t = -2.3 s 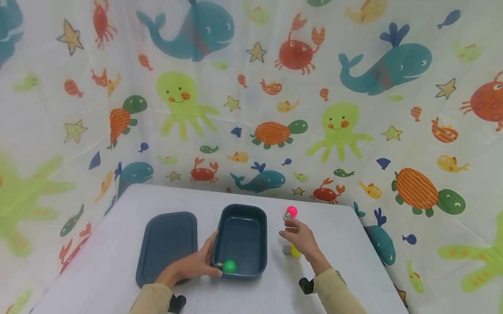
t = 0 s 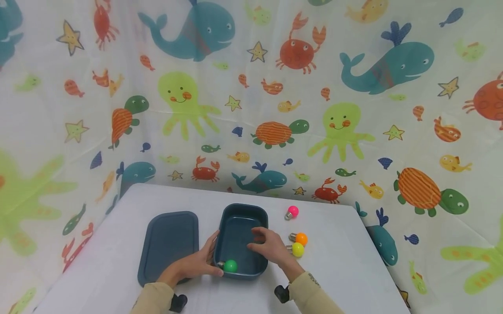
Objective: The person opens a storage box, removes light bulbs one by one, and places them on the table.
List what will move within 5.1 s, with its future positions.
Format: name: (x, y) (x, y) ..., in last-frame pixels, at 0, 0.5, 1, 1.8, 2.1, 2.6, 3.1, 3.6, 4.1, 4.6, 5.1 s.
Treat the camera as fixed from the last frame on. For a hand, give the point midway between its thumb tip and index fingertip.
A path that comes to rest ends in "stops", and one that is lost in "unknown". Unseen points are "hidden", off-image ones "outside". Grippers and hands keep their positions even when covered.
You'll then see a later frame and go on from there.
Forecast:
green light bulb: (229, 266) (229, 266) (229, 266) (228, 266) (228, 266) (228, 265) (228, 263) (241, 254) (251, 242) (275, 237) (286, 250)
right hand: (245, 239) (237, 246) (233, 249) (224, 262) (224, 264) (222, 266) (223, 263) (235, 253) (246, 239) (269, 234) (281, 248)

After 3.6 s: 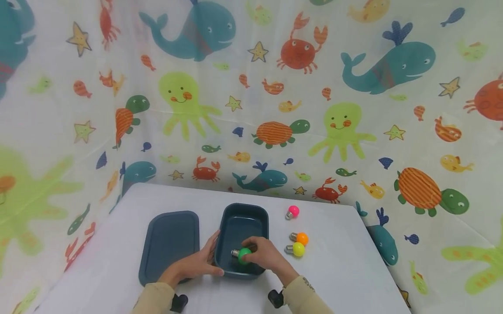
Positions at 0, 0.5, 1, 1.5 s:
green light bulb: (243, 255) (253, 243) (276, 237) (288, 250)
right hand: (237, 254) (248, 240) (270, 235) (282, 248)

